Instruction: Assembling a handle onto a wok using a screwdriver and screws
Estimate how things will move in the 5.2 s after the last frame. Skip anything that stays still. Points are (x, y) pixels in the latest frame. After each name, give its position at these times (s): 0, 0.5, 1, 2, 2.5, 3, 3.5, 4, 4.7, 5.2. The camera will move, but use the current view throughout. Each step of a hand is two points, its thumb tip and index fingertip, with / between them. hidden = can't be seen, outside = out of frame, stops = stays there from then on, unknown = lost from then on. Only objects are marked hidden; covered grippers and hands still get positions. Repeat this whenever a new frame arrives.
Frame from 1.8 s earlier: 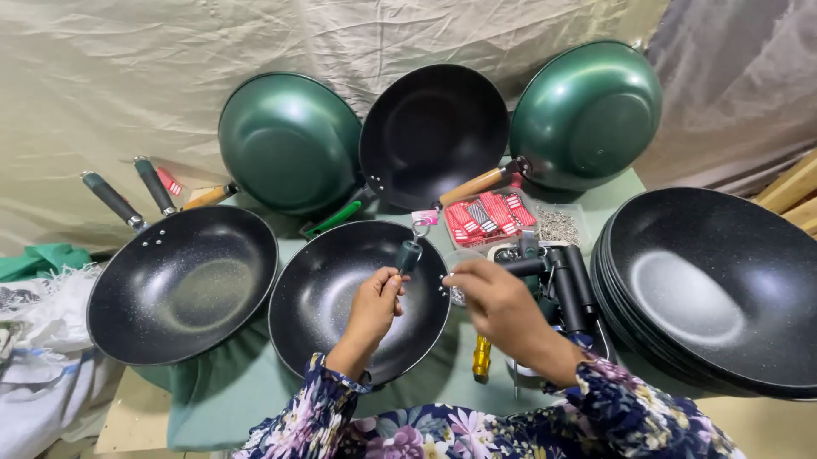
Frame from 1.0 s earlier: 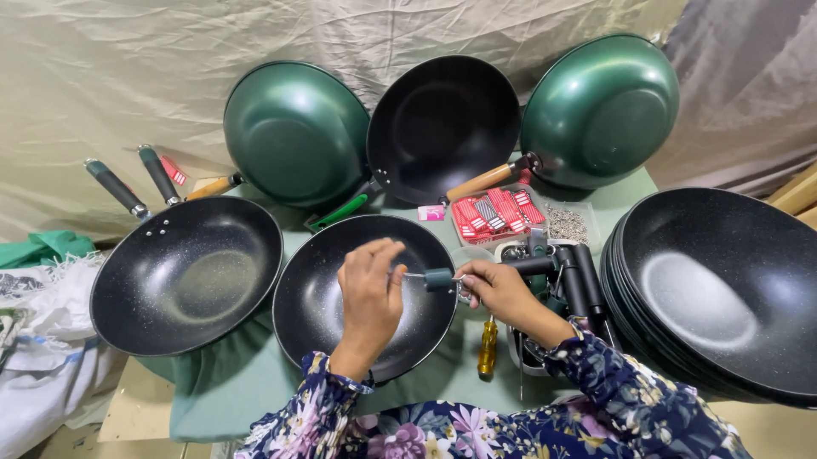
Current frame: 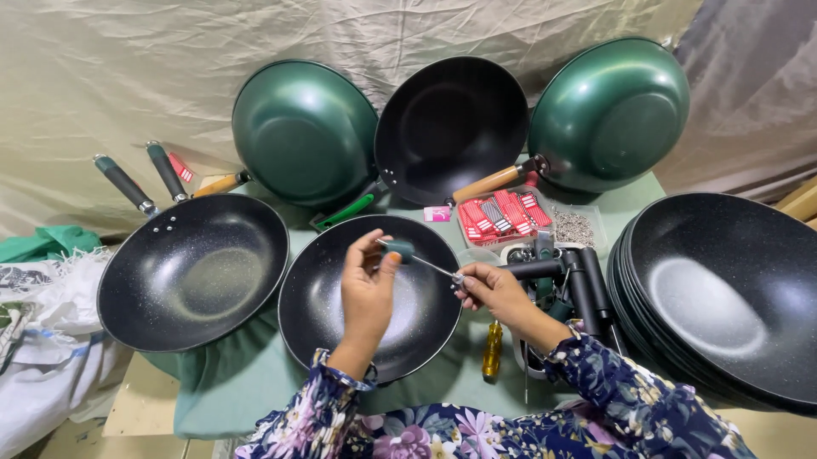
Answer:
dark green handle end cap: (400, 250) (358, 240) (384, 262) (440, 307) (390, 264) (406, 270) (391, 254) (367, 245) (446, 281) (445, 286)
long metal screw rod with hanging ring: (428, 264) (426, 257) (433, 250) (481, 262) (429, 254) (435, 262) (429, 255) (419, 269) (420, 260) (430, 272)
left hand: (395, 253)/(380, 233) (347, 241)/(344, 225) (376, 257)/(386, 228) (433, 294)/(446, 284) (380, 259)/(385, 231) (408, 267)/(407, 229) (377, 253)/(369, 221) (352, 244)/(351, 225) (423, 268)/(413, 235) (417, 270)/(417, 246)
right hand: (464, 279)/(454, 278) (476, 274)/(465, 270) (484, 268)/(473, 264) (523, 238)/(523, 227) (481, 277)/(469, 270) (460, 290)/(450, 286) (461, 286)/(454, 284) (464, 290)/(455, 288) (460, 291)/(450, 289) (451, 297)/(448, 294)

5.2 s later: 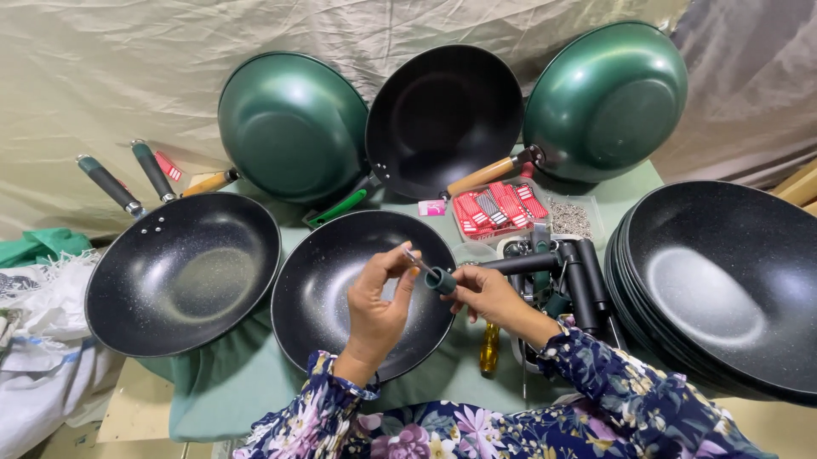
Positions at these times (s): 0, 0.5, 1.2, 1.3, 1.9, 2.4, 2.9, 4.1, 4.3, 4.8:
dark green handle end cap: (440, 280) (438, 274) (463, 251) (444, 254) (386, 247) (433, 266) (444, 277) (589, 208) (616, 197) (650, 175)
long metal screw rod with hanging ring: (425, 268) (411, 259) (437, 253) (439, 254) (430, 254) (410, 254) (412, 269) (543, 202) (565, 192) (598, 174)
left hand: (411, 267)/(410, 243) (385, 255)/(371, 235) (410, 277)/(398, 260) (411, 278)/(399, 261) (373, 254)/(372, 243) (435, 277)/(414, 246) (426, 271)/(431, 267) (478, 288)/(476, 256) (477, 282)/(478, 261) (465, 257)/(463, 237)
right hand: (447, 292)/(444, 289) (454, 283)/(447, 281) (489, 236)/(485, 232) (490, 237)/(487, 231) (476, 256)/(473, 251) (453, 283)/(450, 278) (445, 297)/(442, 265) (587, 218)/(586, 191) (619, 214)/(607, 189) (652, 191)/(643, 169)

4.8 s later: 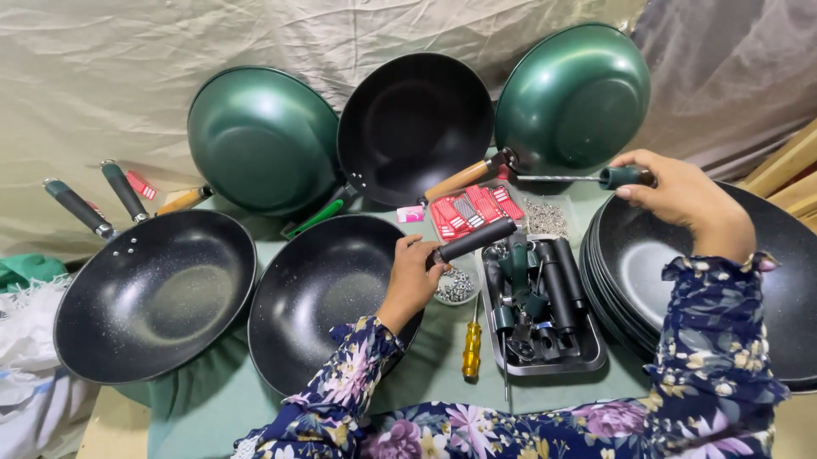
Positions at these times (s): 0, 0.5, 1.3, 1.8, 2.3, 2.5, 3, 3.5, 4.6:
dark green handle end cap: (619, 177) (603, 203) (531, 232) (528, 244) (526, 246) (525, 247) stops
long metal screw rod with hanging ring: (569, 179) (558, 214) hidden hidden hidden hidden hidden hidden hidden
left hand: (445, 267)/(442, 246) (444, 268)/(442, 247) (452, 278)/(446, 258) (453, 283)/(448, 264) stops
right hand: (621, 192)/(612, 171) (608, 219)/(595, 199) (536, 245)/(526, 227) (532, 259)/(524, 239) (531, 262)/(524, 241) (532, 260)/(525, 242) (530, 264)/(521, 242) (523, 272)/(523, 247) (527, 274)/(528, 247)

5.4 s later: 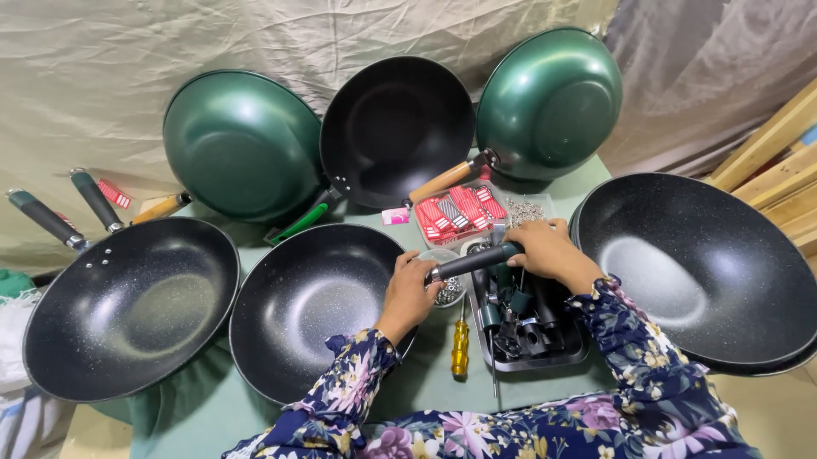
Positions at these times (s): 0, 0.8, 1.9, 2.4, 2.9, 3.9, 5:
right hand: (510, 263)/(506, 243) (506, 261)/(506, 245) (510, 262)/(507, 244) (510, 256)/(508, 243) (509, 261)/(506, 243) (536, 237)/(521, 232) (541, 237)/(529, 240)

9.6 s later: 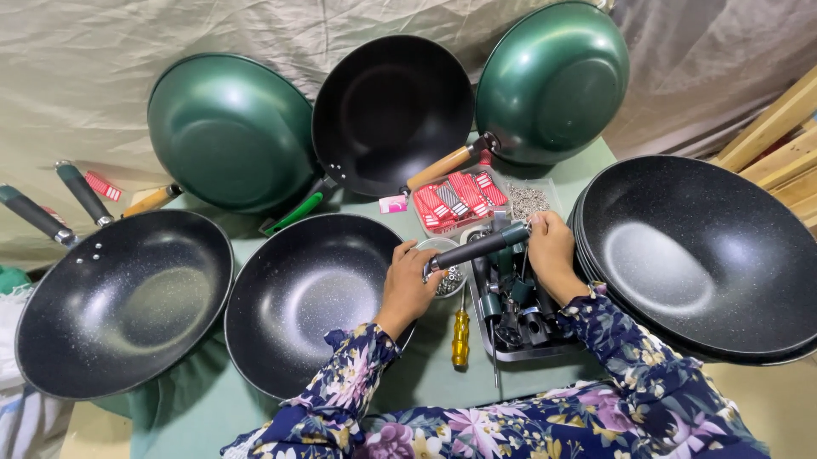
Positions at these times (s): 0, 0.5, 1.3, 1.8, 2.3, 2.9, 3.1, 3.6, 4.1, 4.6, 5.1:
right hand: (536, 218)/(528, 222) (544, 215)/(533, 220) (538, 219)/(526, 225) (537, 219)/(524, 227) (535, 220)/(523, 226) (510, 235)/(513, 225) (512, 254)/(511, 225) (509, 253)/(506, 227) (507, 256)/(503, 225) (512, 250)/(507, 229) (510, 257)/(506, 223)

